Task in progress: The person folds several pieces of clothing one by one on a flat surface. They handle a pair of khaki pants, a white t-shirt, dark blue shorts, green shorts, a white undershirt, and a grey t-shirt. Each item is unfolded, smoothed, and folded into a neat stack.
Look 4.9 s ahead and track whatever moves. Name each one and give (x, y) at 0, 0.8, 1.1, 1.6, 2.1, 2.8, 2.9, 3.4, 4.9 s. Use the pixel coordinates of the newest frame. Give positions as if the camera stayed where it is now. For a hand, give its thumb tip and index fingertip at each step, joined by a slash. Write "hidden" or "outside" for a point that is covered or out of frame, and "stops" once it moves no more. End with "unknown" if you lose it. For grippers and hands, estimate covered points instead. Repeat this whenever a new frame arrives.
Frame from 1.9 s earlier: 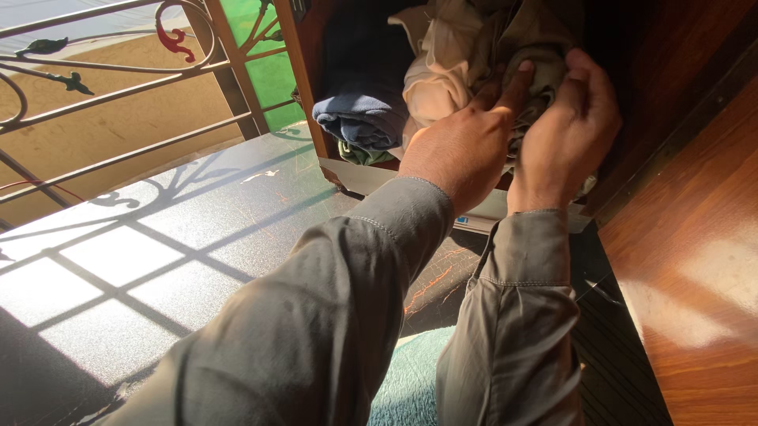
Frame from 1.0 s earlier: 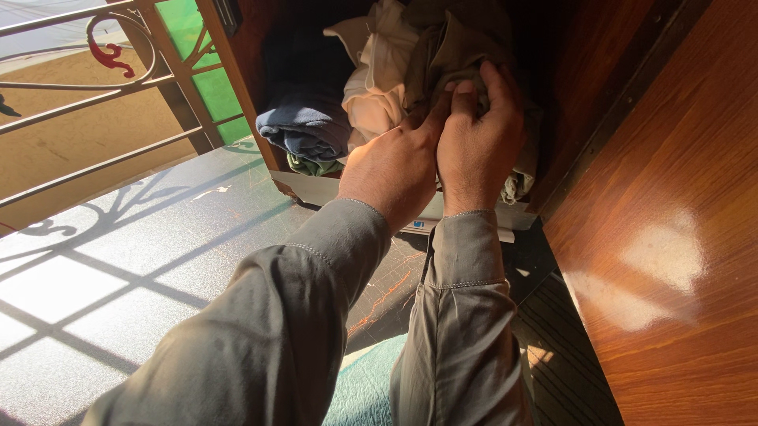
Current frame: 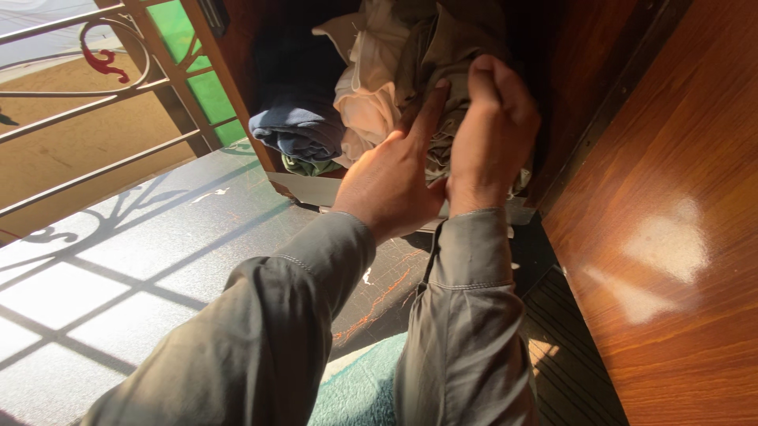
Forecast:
khaki cargo shorts: (456, 59) (345, 25) outside outside outside outside outside outside outside
left hand: (445, 190)/(431, 84) (258, 78)/outside outside outside outside outside outside outside outside
right hand: (485, 68)/(473, 55) (472, 41)/(502, 0) (161, 133)/(238, 14) (104, 309)/(92, 224) (88, 262)/(119, 208) (91, 340)/(49, 222) (58, 365)/outside (63, 316)/(46, 264) (57, 303)/(76, 270)

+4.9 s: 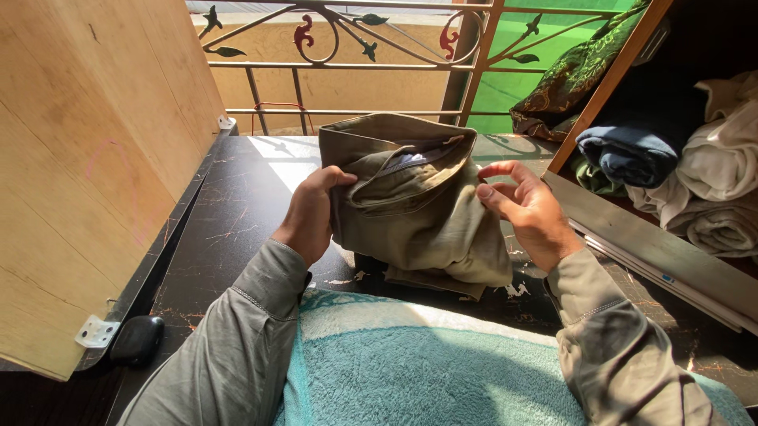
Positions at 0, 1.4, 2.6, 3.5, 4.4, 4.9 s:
khaki cargo shorts: (412, 201) (428, 195) (422, 196) (418, 125) (388, 205) (383, 216)
left hand: (342, 174)/(357, 179) (428, 181)/(418, 175) (265, 137)/(255, 138) (284, 119)/(180, 38) (354, 178)/(307, 129) (333, 199)/(309, 188)
right hand: (482, 192)/(481, 177) (444, 182)/(443, 173) (594, 142)/(587, 143) (586, 125)/(695, 35) (446, 171)/(481, 125) (418, 213)/(427, 183)

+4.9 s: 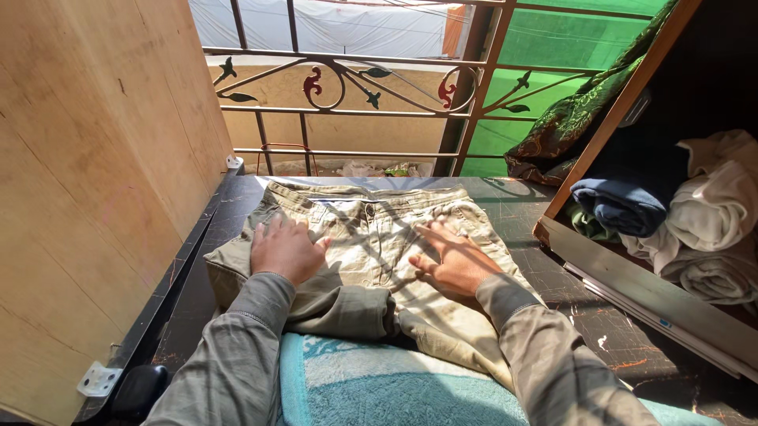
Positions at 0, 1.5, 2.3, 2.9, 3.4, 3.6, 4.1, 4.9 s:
khaki cargo shorts: (377, 260) (395, 246) (393, 247) (392, 241) stops
left hand: (327, 242)/(304, 229) (334, 246)/(314, 217) (331, 232)/(308, 211) (337, 246)/(317, 215) (333, 245)/(314, 216) (333, 240)/(313, 210) (321, 226)/(298, 196) (332, 245)/(312, 216)
right hand: (411, 258)/(419, 226) (414, 239)/(435, 209) (418, 249)/(434, 217) (408, 257)/(422, 223) (411, 254)/(425, 223) (410, 252)/(424, 221) (421, 227)/(438, 200) (417, 246)/(436, 217)

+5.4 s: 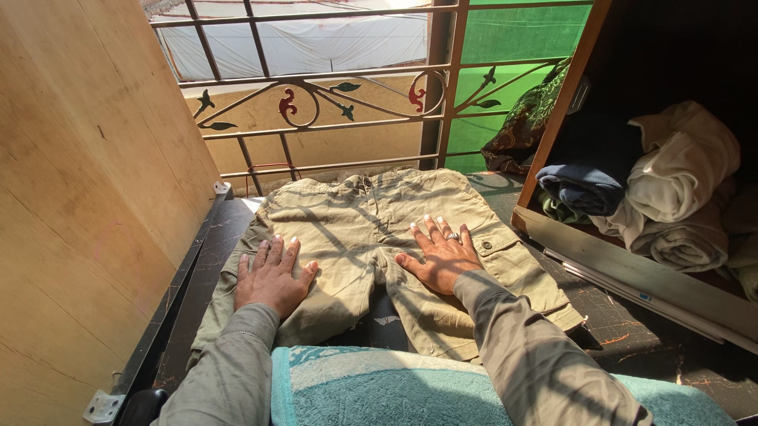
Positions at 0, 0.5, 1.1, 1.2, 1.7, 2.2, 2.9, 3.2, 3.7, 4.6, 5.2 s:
white t-shirt: (681, 163) (681, 163) (681, 163) (681, 163) (681, 163) (681, 163) (681, 163) (681, 163) (699, 163) (439, 184) (401, 232)

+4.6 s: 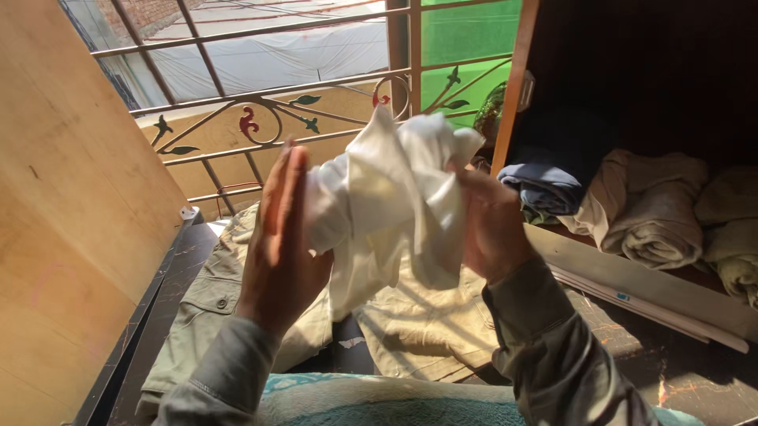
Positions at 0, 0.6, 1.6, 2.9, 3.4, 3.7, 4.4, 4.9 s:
white t-shirt: (391, 195) (354, 247) (343, 259) (344, 252) (335, 261) (347, 264) (340, 273) (323, 286)
left hand: (337, 231)/(302, 155) (304, 282)/(271, 203) (274, 246)/(293, 248) (299, 263)/(293, 242) (263, 245)/(292, 243) (238, 244)/(293, 253) (277, 255)/(290, 253) (287, 258)/(298, 265)
right hand: (460, 169)/(438, 162) (402, 231)/(387, 226) (347, 266)/(370, 194) (359, 246)/(359, 227) (347, 268)/(362, 191) (370, 239)/(366, 217) (368, 233)/(383, 214) (330, 274)/(317, 234)

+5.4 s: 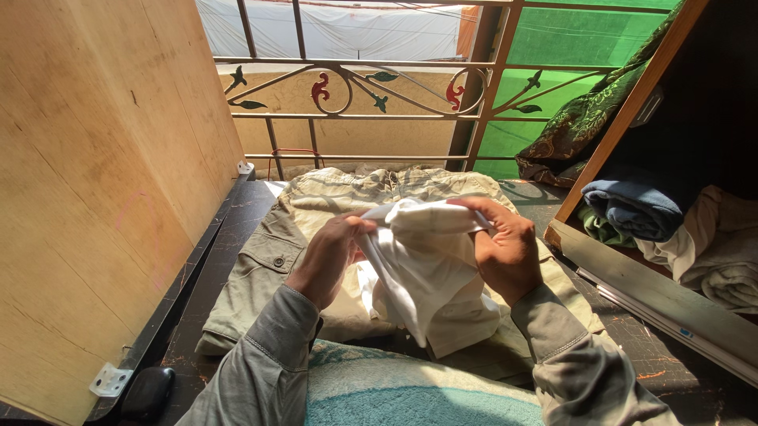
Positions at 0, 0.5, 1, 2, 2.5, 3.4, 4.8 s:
white t-shirt: (424, 260) (412, 255) (401, 262) (404, 258) (405, 259) (404, 239) (398, 192)
left hand: (364, 219)/(383, 223) (261, 219)/(273, 206) (313, 244)/(309, 226) (282, 220)/(286, 213) (283, 224)/(286, 223) (268, 197)/(257, 170) (302, 159)/(187, 131)
right hand: (479, 224)/(455, 204) (557, 207)/(542, 194) (463, 232)/(463, 212) (511, 207)/(512, 203) (517, 206)/(514, 199) (531, 189)/(528, 184) (495, 186)/(558, 114)

